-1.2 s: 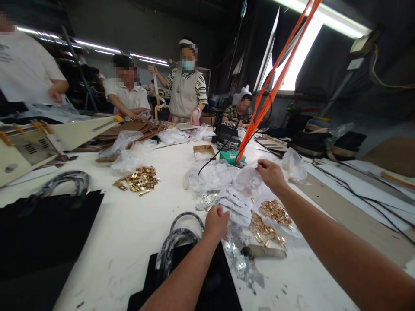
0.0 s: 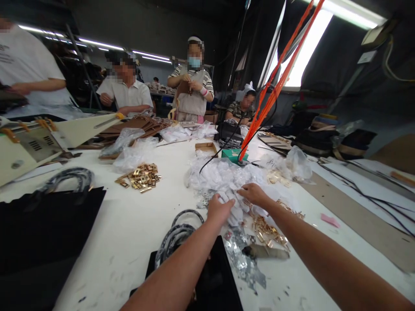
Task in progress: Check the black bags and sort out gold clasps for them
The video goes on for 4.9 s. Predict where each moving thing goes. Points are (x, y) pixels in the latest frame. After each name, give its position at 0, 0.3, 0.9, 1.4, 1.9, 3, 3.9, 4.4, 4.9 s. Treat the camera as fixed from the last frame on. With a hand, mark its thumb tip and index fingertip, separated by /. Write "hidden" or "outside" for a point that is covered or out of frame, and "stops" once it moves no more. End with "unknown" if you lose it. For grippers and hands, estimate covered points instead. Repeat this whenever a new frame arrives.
crumpled white tissue sheet: (241, 200) (240, 196) (247, 192) (250, 185) (251, 181) (241, 187) (241, 180) (228, 202) (210, 232)
white tissue wrapping for gold clasps: hidden hidden hidden hidden hidden hidden (258, 195) (249, 191) (240, 187)
left hand: (231, 200)/(220, 194) (221, 197)/(215, 188) (236, 196)/(239, 187) (244, 210)/(244, 200) (245, 222)/(242, 213) (246, 170)/(240, 166) (241, 167)/(241, 162) unknown
right hand: (239, 189)/(244, 196) (239, 182)/(245, 188) (245, 171)/(244, 172) (249, 161)/(253, 168) (258, 150)/(260, 158) (243, 171)/(242, 163) (255, 190)/(257, 185) (259, 185)/(255, 172) (225, 197)/(228, 190)

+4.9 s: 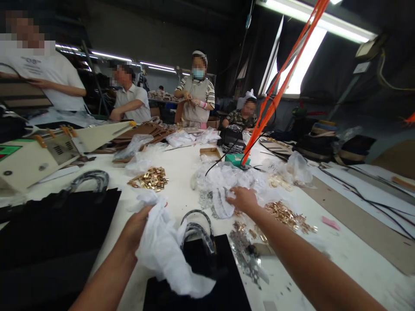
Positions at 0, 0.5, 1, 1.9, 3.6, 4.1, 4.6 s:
crumpled white tissue sheet: (218, 225) (197, 260) (212, 255) (227, 246) (181, 239) (180, 229) (188, 227)
white tissue wrapping for gold clasps: (243, 188) (242, 196) (248, 203) (259, 184) (236, 194) (231, 198) (243, 182)
right hand: (230, 198)/(232, 191) (243, 197)/(239, 194) (243, 193)/(243, 195) (264, 157)/(262, 161) (230, 208)/(232, 210) (238, 184)/(239, 188) (252, 160)/(252, 163)

